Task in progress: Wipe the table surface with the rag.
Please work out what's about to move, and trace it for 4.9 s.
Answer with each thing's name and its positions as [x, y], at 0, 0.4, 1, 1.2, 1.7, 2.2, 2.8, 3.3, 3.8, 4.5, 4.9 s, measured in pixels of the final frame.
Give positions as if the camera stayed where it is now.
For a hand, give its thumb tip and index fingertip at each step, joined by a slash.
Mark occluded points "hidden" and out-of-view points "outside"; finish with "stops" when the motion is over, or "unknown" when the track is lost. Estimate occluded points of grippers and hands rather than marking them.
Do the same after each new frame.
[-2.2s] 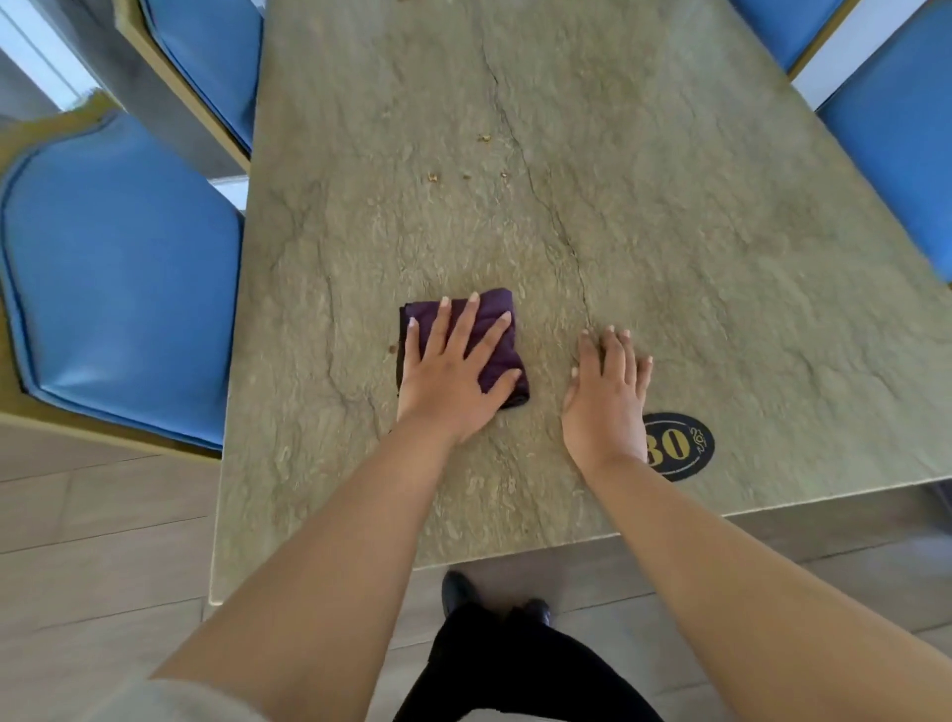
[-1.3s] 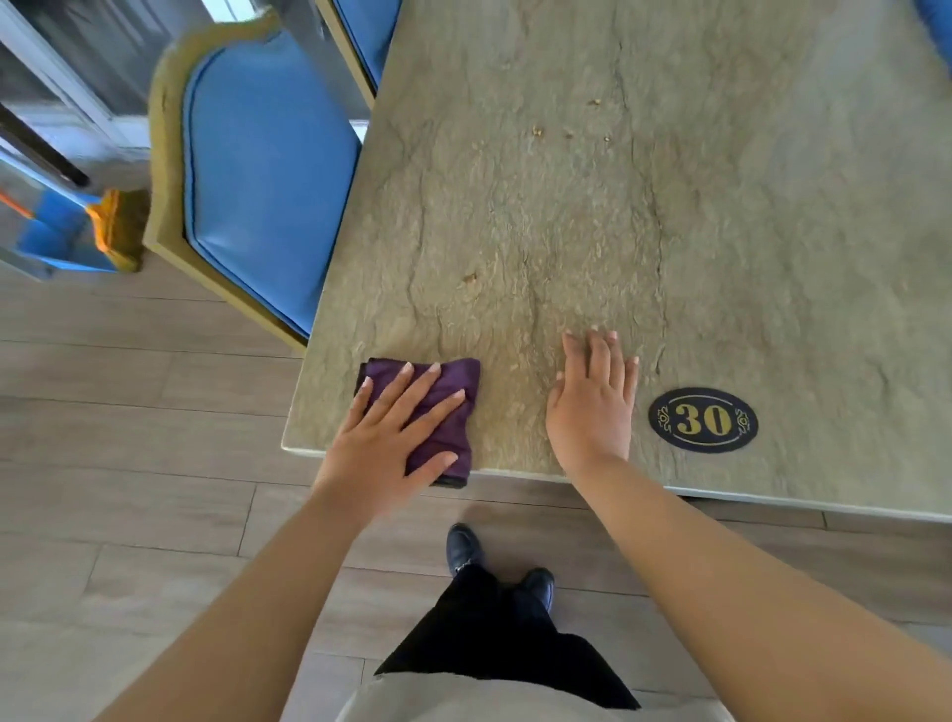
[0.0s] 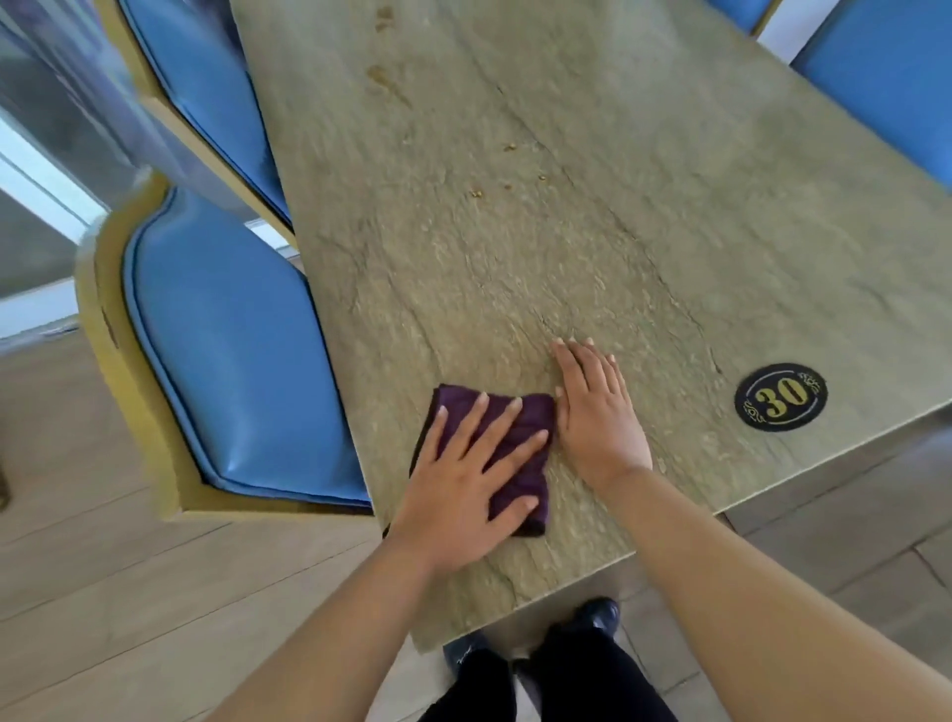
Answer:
purple rag: [485, 459] [450, 320] [495, 418] [520, 391] [485, 307] [510, 261] [471, 374] [495, 491] [447, 527] [396, 330] [395, 255]
left hand: [530, 496]/[537, 431] [493, 335]/[480, 287] [463, 358]/[460, 309] [434, 340]/[425, 298] [430, 342]/[407, 291] [432, 340]/[402, 288] [408, 339]/[414, 295] [392, 340]/[412, 293] [396, 347]/[411, 295] [383, 231]/[395, 225] [391, 198]/[426, 169]
right hand: [564, 382]/[564, 339] [565, 385]/[565, 333] [528, 404]/[525, 366] [474, 404]/[476, 358] [453, 334]/[442, 293] [465, 272]/[472, 232] [409, 367]/[448, 325] [433, 474]/[479, 431] [393, 556]/[413, 492] [345, 349]/[359, 306] [339, 242]/[391, 217]

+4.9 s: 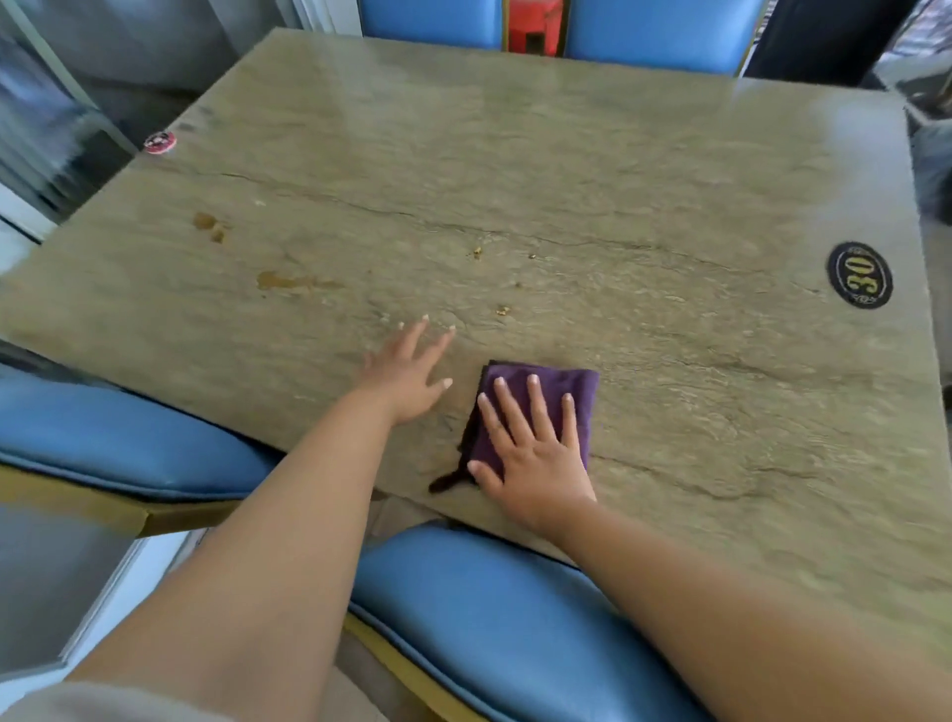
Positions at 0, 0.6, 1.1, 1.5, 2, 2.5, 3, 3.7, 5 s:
purple rag: [533, 423] [536, 390] [560, 327] [574, 344] [503, 223] [481, 272] [430, 303] [364, 365] [321, 456]
left hand: [451, 378]/[451, 326] [458, 376]/[439, 328] [461, 377]/[441, 327] [398, 309]/[403, 272] [393, 299]/[398, 267] [371, 284]/[389, 261] [347, 294]/[368, 277] [347, 316]/[356, 282] [356, 365]/[357, 284]
right hand: [469, 460]/[483, 394] [477, 430]/[496, 367] [505, 326]/[527, 292] [531, 341]/[570, 316] [481, 239]/[479, 209] [497, 293]/[471, 267] [441, 334]/[422, 294] [380, 390]/[343, 366] [336, 485]/[301, 452]

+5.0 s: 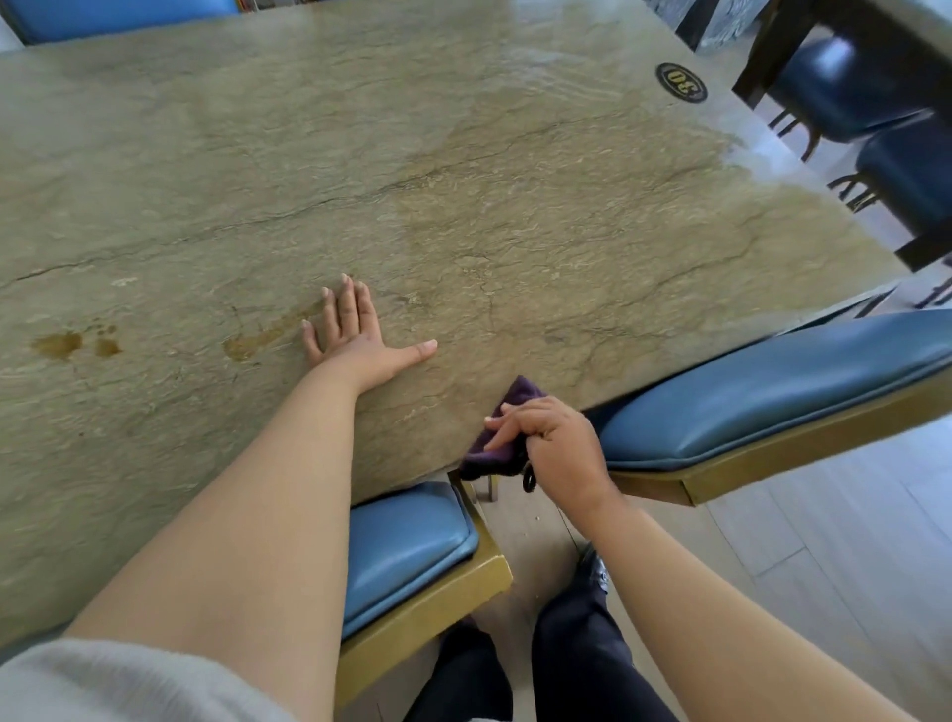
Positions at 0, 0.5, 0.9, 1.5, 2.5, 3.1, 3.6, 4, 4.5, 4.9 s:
purple rag: [506, 432] [477, 367] [501, 296] [439, 260] [422, 234] [317, 292] [301, 308] [238, 208] [161, 294] [132, 331]
left hand: [445, 346]/[360, 285] [419, 328]/[365, 285] [391, 316]/[365, 287] [392, 307]/[363, 283] [455, 223]/[441, 190] [344, 310]/[340, 261] [319, 331]/[334, 284] [275, 214]/[258, 181] [188, 303]/[183, 265] [145, 353]/[164, 309]
right hand: [536, 444]/[491, 441] [447, 383]/[431, 332] [461, 304]/[468, 262] [405, 278]/[396, 234] [462, 266]/[488, 240] [448, 275]/[473, 244] [387, 265]/[395, 226] [382, 259]/[393, 223] [270, 310]/[268, 267] [214, 316]/[220, 268]

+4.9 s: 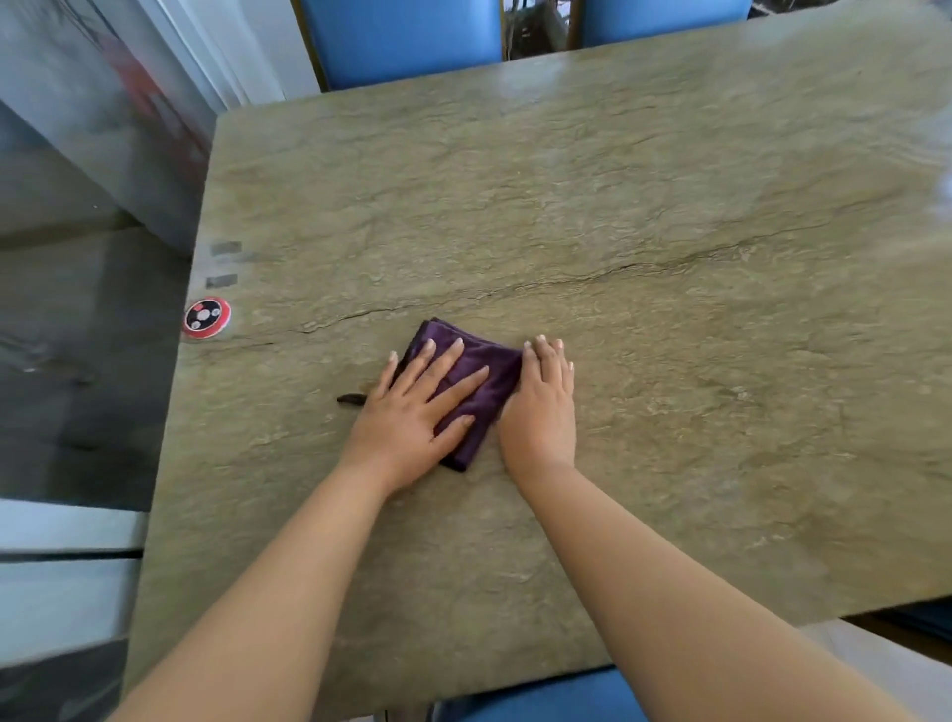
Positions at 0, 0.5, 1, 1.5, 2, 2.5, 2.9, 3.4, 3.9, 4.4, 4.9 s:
purple rag: [454, 390] [399, 270] [341, 403] [299, 479] [339, 441] [316, 430] [399, 523] [360, 472] [231, 597] [288, 659] [388, 592]
left hand: [467, 416]/[480, 370] [421, 277]/[420, 244] [353, 423]/[357, 375] [324, 500]/[316, 441] [384, 452]/[361, 400] [359, 429]/[333, 386] [438, 546]/[423, 479] [231, 649]/[175, 607] [122, 704]/[111, 640] [176, 670]/[171, 600] [318, 550]/[310, 505]
right hand: [530, 385]/[535, 334] [495, 364]/[516, 325] [424, 396]/[427, 343] [419, 391]/[427, 344] [477, 435]/[446, 393] [476, 452]/[448, 403] [483, 461]/[459, 401] [320, 502]/[352, 425] [274, 598]/[212, 601] [333, 681]/[268, 691] [392, 662]/[346, 610]

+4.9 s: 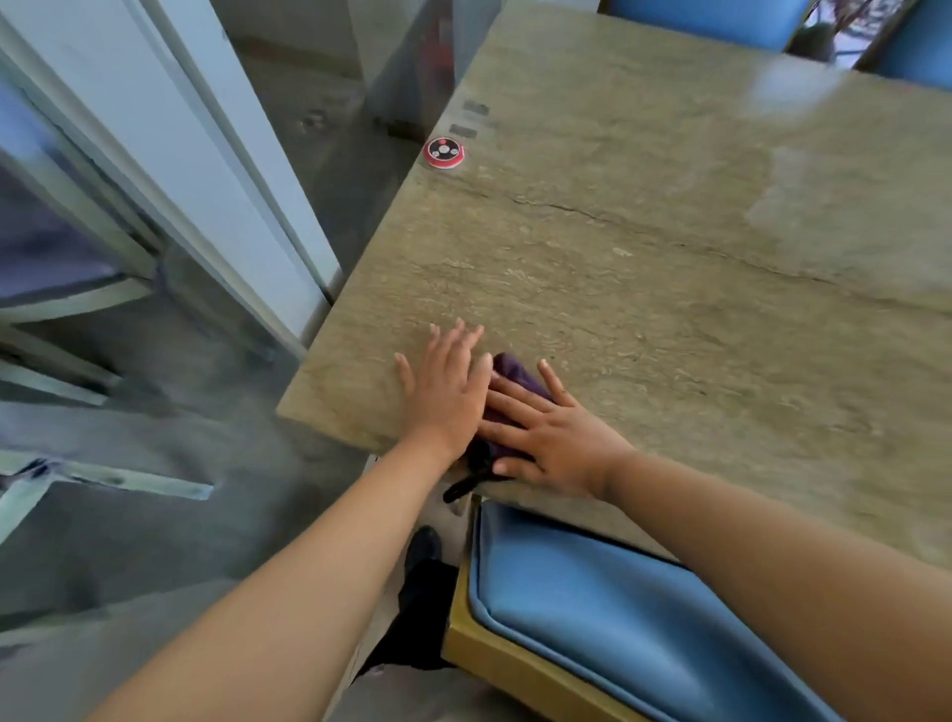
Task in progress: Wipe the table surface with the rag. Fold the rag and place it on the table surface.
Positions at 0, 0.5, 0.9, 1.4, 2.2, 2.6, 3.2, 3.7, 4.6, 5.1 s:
purple rag: [509, 414] [547, 428] [767, 400] [743, 484] [826, 548] [894, 678] [875, 587] [912, 594] outside outside
left hand: [479, 353]/[479, 323] [516, 349]/[522, 318] [650, 387]/[637, 352] [706, 399]/[675, 351] [784, 460]/[773, 417] [823, 557]/[840, 483] [837, 524]/[842, 490] [839, 527]/[846, 488] [888, 542]/[877, 500] outside
right hand: [492, 461]/[469, 411] [524, 477]/[503, 420] [711, 416]/[740, 372] [743, 540]/[720, 476] [889, 612]/[785, 550] [939, 719]/[906, 691] [908, 652]/[857, 563] outside/[887, 574] outside outside

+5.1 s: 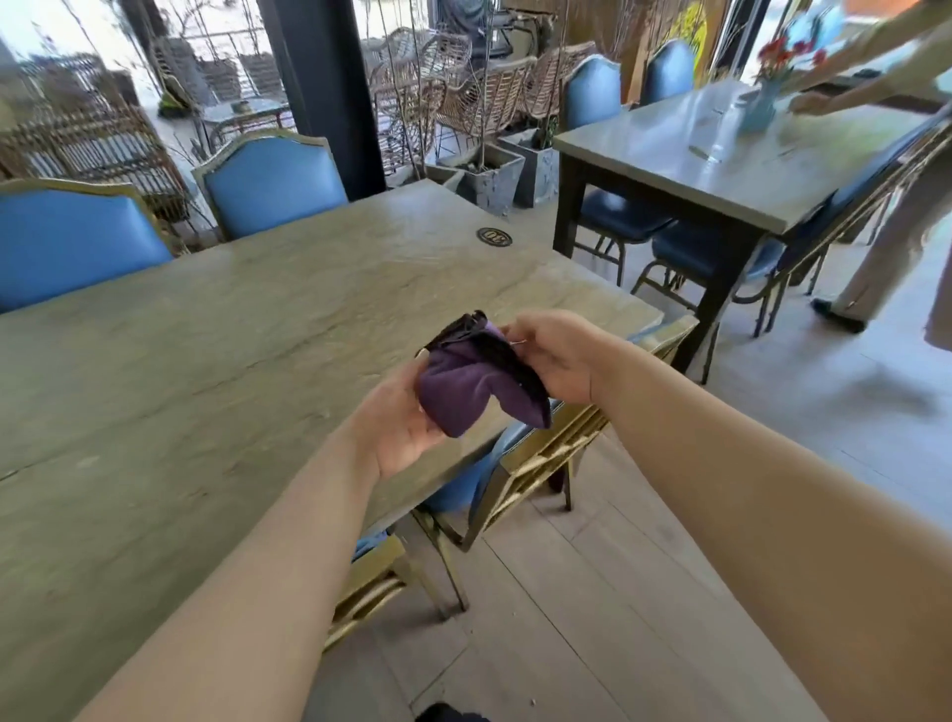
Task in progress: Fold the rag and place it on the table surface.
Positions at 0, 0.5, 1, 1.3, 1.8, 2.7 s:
purple rag: [479, 375] [582, 326] [591, 261] [583, 270] [588, 290] [594, 301]
left hand: [432, 356]/[464, 368] [552, 316]/[548, 307] [567, 258]/[563, 255] [564, 274]/[553, 270] [578, 301]/[556, 295] [620, 328]/[578, 303]
right hand: [503, 339]/[484, 345] [605, 327]/[587, 304] [605, 254]/[594, 245] [606, 270]/[587, 250] [605, 284]/[590, 275] [614, 301]/[592, 280]

